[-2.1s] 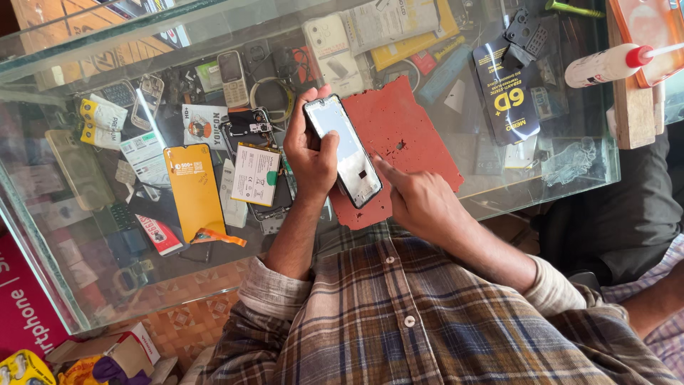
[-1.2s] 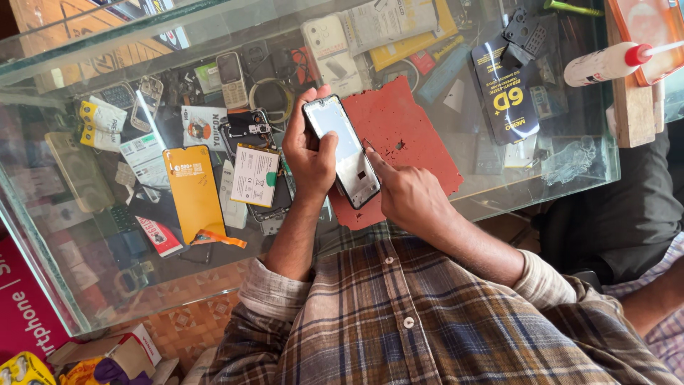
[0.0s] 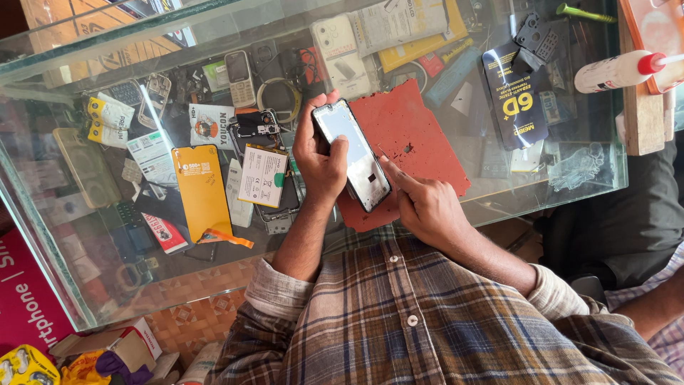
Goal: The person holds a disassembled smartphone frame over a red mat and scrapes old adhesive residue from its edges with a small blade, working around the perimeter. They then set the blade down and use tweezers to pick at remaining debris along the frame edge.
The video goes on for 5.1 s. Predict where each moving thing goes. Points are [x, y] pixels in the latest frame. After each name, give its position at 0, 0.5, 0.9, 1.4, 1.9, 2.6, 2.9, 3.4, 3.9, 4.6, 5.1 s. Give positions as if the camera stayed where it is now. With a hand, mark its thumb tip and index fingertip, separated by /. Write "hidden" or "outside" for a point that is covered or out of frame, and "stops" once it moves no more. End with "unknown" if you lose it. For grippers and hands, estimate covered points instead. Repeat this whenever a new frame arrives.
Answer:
right hand: [405, 192]/[384, 155] [404, 192]/[385, 156] [401, 192]/[384, 157] [401, 196]/[384, 160] [401, 195]/[385, 158] [391, 190]/[380, 150] [399, 193]/[384, 155] stops

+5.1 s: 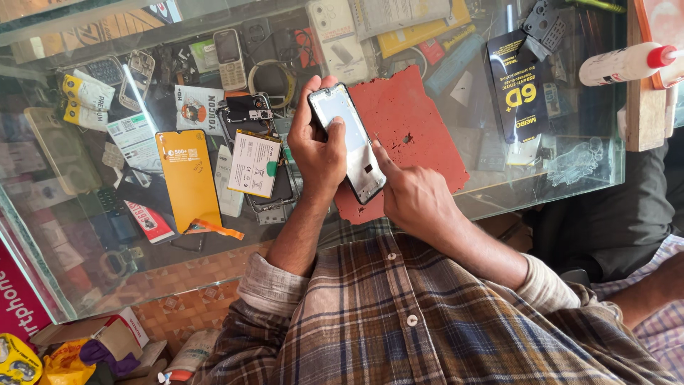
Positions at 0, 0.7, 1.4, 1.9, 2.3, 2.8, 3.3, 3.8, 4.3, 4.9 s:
small thin scraping blade: [374, 140] [377, 140] [378, 141] [376, 141] [377, 140] [377, 137] [374, 133] [370, 128] [367, 123] [362, 115]
right hand: [392, 184]/[379, 142] [392, 180]/[378, 141] [395, 181]/[380, 142] [395, 180]/[379, 143] [394, 179]/[379, 141] [393, 177]/[378, 137] [394, 175]/[378, 133] [388, 172]/[375, 130] [385, 166]/[372, 121] [383, 157]/[367, 115]

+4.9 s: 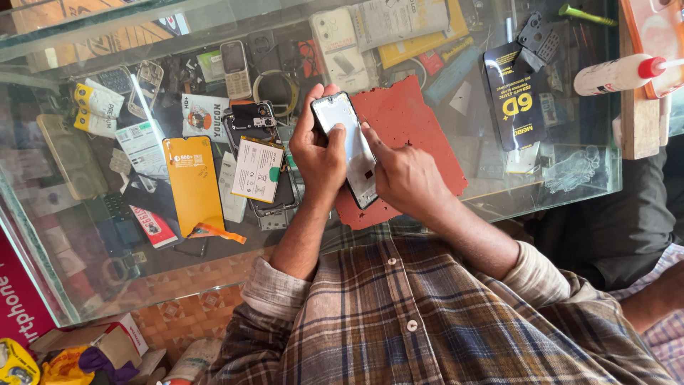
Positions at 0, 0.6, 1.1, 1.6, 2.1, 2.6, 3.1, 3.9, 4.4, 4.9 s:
small thin scraping blade: [363, 123] [368, 129] [368, 125] [365, 120] [363, 119] [361, 114] [361, 117] [382, 94] hidden hidden
right hand: [383, 164]/[368, 123] [383, 167]/[371, 129] [383, 165]/[371, 125] [383, 164]/[371, 123] [377, 162]/[368, 121] [376, 157]/[364, 114] [380, 154]/[365, 114] [412, 135]/[384, 95] [382, 109]/[360, 83] [379, 113]/[358, 83]

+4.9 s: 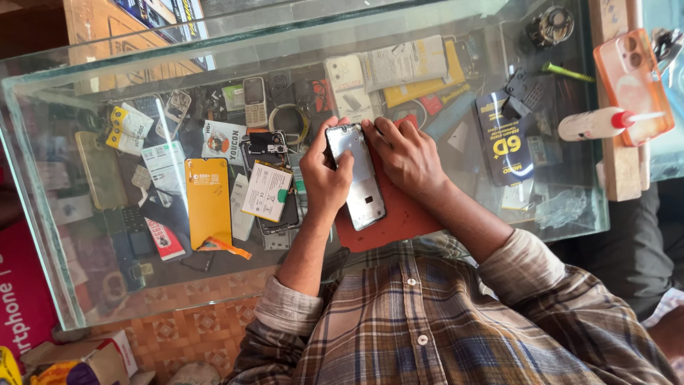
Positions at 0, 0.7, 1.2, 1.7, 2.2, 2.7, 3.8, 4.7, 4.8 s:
small thin scraping blade: hidden [366, 128] [368, 130] [374, 135] [373, 135] [372, 136] [372, 137] [376, 152] [376, 157]
left hand: [345, 152]/[337, 118] [353, 150]/[346, 113] [355, 149]/[344, 109] [359, 160]/[346, 108] [358, 164]/[350, 107] [358, 161]/[350, 106] [357, 161]/[352, 110] [356, 157]/[351, 107] [356, 156]/[352, 108]
right hand: [381, 146]/[363, 119] [386, 140]/[371, 128] [382, 145]/[375, 133] [398, 161]/[377, 130] [400, 148]/[379, 137] [394, 151]/[377, 137] [390, 151]/[376, 138] [398, 173]/[382, 156] [398, 176]/[382, 160]

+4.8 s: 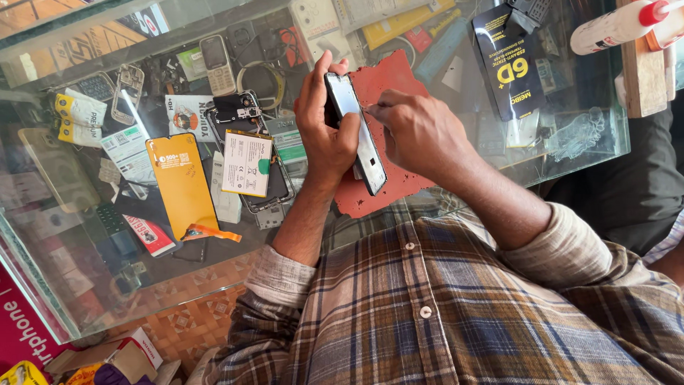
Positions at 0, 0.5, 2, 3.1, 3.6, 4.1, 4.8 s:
small thin scraping blade: [366, 109] [373, 132] [375, 135] [399, 174] stops
left hand: [342, 111]/[329, 54] [341, 111]/[329, 52] [342, 113]/[332, 60] [332, 125]/[314, 72] stops
right hand: [392, 128]/[372, 112] [401, 151]/[380, 135] [400, 153]/[380, 136] [421, 204]/[399, 176] [421, 207]/[399, 180] [422, 208]/[399, 180] [420, 205]/[397, 175]

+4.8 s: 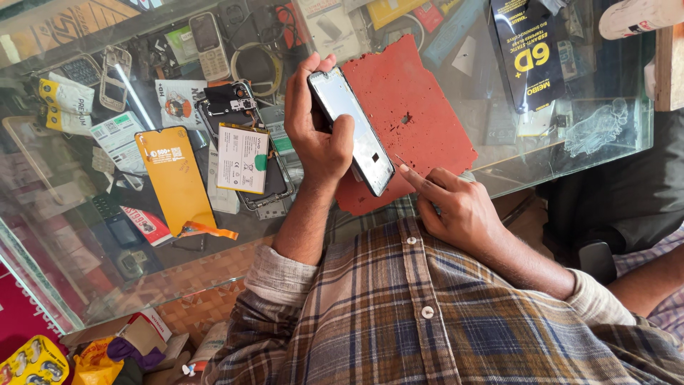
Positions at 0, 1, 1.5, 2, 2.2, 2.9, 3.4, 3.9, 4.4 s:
small thin scraping blade: [401, 164] [400, 163] [400, 162] [388, 147] [386, 143] [373, 123] [380, 133] [378, 129] [388, 137]
right hand: [424, 198]/[401, 167] [423, 197]/[399, 167] [424, 197]/[400, 166] [410, 183]/[390, 151] [406, 180]/[386, 143] [392, 161]/[376, 126] [402, 165]/[380, 133] [398, 167]/[379, 131] [404, 159]/[388, 118]

